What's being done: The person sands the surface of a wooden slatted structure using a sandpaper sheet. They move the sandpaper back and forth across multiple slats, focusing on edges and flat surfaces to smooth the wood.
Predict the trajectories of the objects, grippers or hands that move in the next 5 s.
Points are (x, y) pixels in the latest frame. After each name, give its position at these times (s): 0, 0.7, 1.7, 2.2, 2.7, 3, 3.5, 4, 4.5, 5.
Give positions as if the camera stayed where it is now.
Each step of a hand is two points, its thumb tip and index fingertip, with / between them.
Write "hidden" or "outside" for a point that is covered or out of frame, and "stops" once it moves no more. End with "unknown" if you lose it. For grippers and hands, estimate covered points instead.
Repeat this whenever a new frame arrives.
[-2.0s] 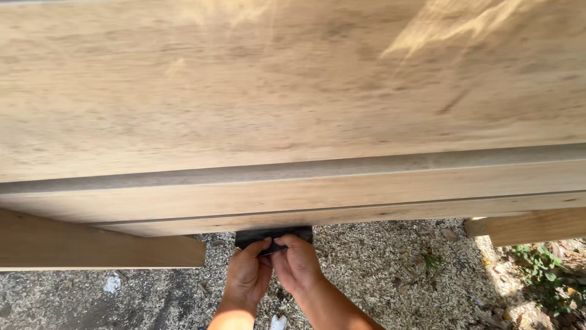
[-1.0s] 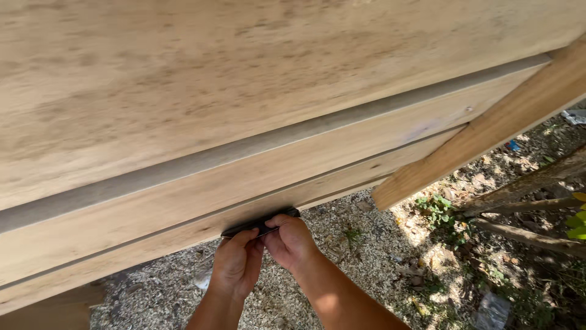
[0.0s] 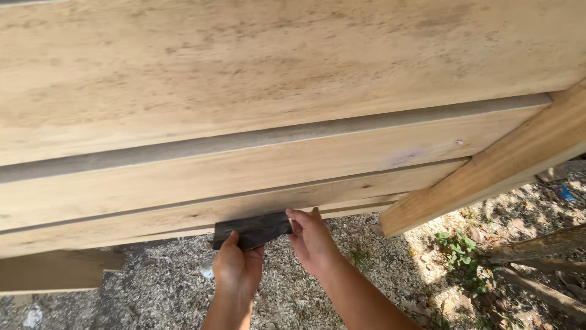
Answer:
yellow-backed sandpaper sheet: (253, 230) (197, 195) (217, 163) (222, 167) (231, 187) (234, 162) (262, 213) (481, 182) (424, 164) (428, 158)
left hand: (232, 235)/(242, 224) (240, 193)/(214, 174) (249, 169)/(257, 151) (257, 172)/(262, 154) (264, 186)/(271, 168) (267, 165)/(274, 150) (285, 240)/(291, 231) (328, 167)/(328, 149) (334, 156)/(337, 128) (330, 158)/(329, 130)
right hand: (289, 212)/(296, 207) (269, 180)/(279, 154) (274, 164)/(275, 141) (283, 164)/(285, 146) (288, 164)/(294, 154) (281, 166)/(293, 158) (282, 232)/(283, 213) (457, 192)/(464, 202) (404, 166)/(426, 148) (409, 162)/(442, 148)

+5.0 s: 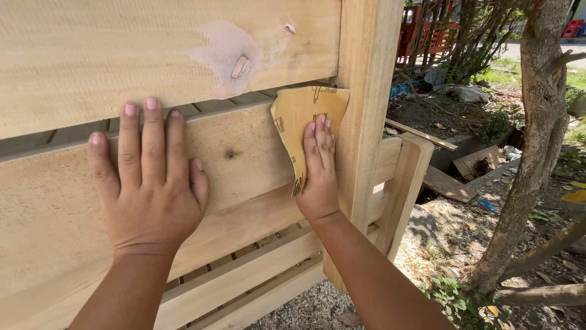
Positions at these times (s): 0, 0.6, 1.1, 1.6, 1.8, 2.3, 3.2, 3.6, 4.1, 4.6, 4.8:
yellow-backed sandpaper sheet: (308, 128) (328, 105) (327, 122) (333, 77) (332, 126) (334, 109) (340, 78) (330, 146) (332, 155) (324, 19) (311, 49)
left hand: (190, 158)/(170, 114) (196, 161)/(173, 109) (198, 163)/(178, 112) (195, 162)/(171, 110) (193, 159)/(174, 111) (191, 156)/(170, 107) (227, 164)/(215, 112) (225, 168)/(219, 110) (227, 166)/(219, 117) (232, 173)/(224, 123) (232, 173)/(224, 122)
right hand: (297, 148)/(310, 104) (310, 142)/(302, 99) (307, 153)/(317, 107) (310, 109)/(321, 70) (312, 151)/(321, 116) (309, 135)/(325, 98) (305, 94)/(324, 60) (309, 157)/(323, 122) (308, 168)/(319, 131) (302, 63)/(316, 9) (322, 105)/(318, 43)

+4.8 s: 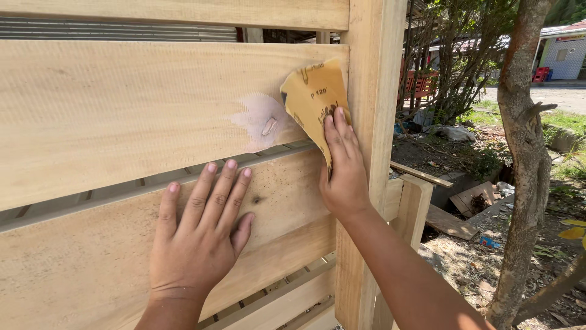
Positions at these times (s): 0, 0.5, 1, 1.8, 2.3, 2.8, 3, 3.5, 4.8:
yellow-backed sandpaper sheet: (320, 108) (321, 211) (333, 146) (337, 184) (331, 188) (314, 190) (321, 166) (332, 158) (302, 212)
right hand: (330, 153)/(327, 104) (311, 240)/(312, 194) (300, 167)/(309, 131) (312, 194)/(323, 162) (303, 198)/(317, 167) (287, 209)/(296, 176) (290, 190)/(301, 159) (302, 174)/(314, 145) (279, 227)/(284, 194)

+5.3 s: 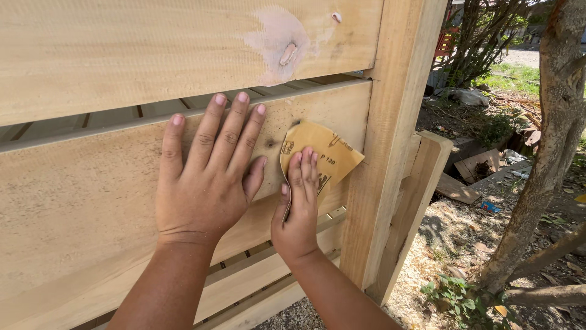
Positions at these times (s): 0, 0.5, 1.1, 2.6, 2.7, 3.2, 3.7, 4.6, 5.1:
yellow-backed sandpaper sheet: (316, 163) (308, 169) (306, 147) (290, 142) (301, 89) (302, 117) (307, 108) (288, 176) (280, 177)
left hand: (262, 154)/(259, 105) (264, 158)/(261, 104) (245, 152)/(248, 105) (205, 174)/(192, 119) (206, 175)/(193, 120) (205, 176)/(195, 117) stops
right hand: (290, 183)/(299, 148) (283, 191)/(290, 156) (280, 172)/(286, 136) (256, 158)/(266, 118) (261, 116)/(275, 75) (268, 141)/(281, 104) (270, 133)/(283, 96) (260, 194)/(265, 159) (252, 197)/(257, 160)

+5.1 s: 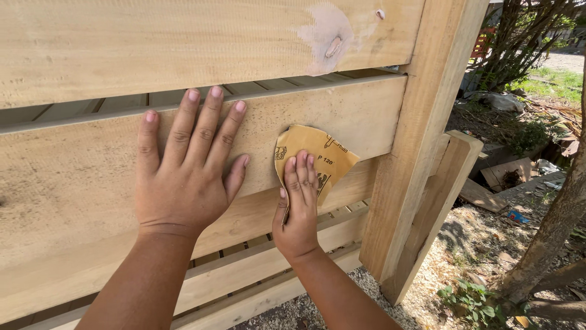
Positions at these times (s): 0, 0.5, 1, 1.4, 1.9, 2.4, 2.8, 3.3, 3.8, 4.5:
yellow-backed sandpaper sheet: (311, 165) (301, 175) (296, 176) (309, 94) (305, 87) (296, 92) (300, 109) (310, 122) (314, 169) (393, 91)
left hand: (245, 157)/(240, 102) (246, 157)/(239, 101) (247, 156)/(240, 101) (244, 158)/(239, 103) (215, 151)/(217, 100) (208, 152)/(212, 98) (211, 151)/(213, 97) (209, 149)/(212, 96) (207, 150)/(208, 98) (216, 152)/(215, 100)
right hand: (284, 183)/(291, 148) (275, 195)/(280, 161) (270, 192)/(277, 157) (273, 131)/(283, 92) (270, 127)/(281, 90) (263, 135)/(271, 97) (270, 141)/(278, 105) (282, 146)/(289, 112) (289, 187)/(296, 156) (361, 104)/(376, 75)

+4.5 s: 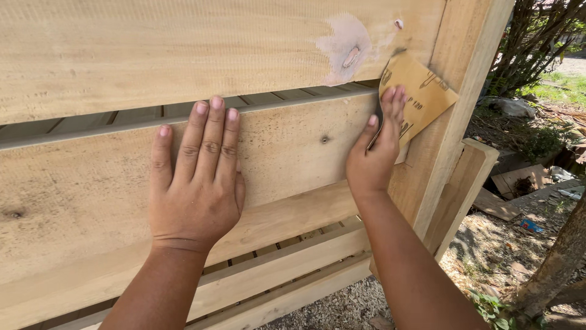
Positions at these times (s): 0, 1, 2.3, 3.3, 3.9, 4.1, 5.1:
yellow-backed sandpaper sheet: (409, 100) (415, 99) (418, 117) (415, 84) (380, 73) (341, 165) (367, 75)
left hand: (230, 161)/(230, 109) (218, 159)/(213, 103) (223, 159)/(222, 103) (221, 156)/(224, 106) (227, 167)/(225, 117) (227, 167)/(223, 119) (230, 173)/(224, 125)
right hand: (376, 113)/(392, 83) (391, 112)/(407, 80) (391, 131)/(404, 102) (365, 98)/(393, 64) (320, 97)/(348, 55) (293, 175)/(313, 132) (316, 98)/(335, 51)

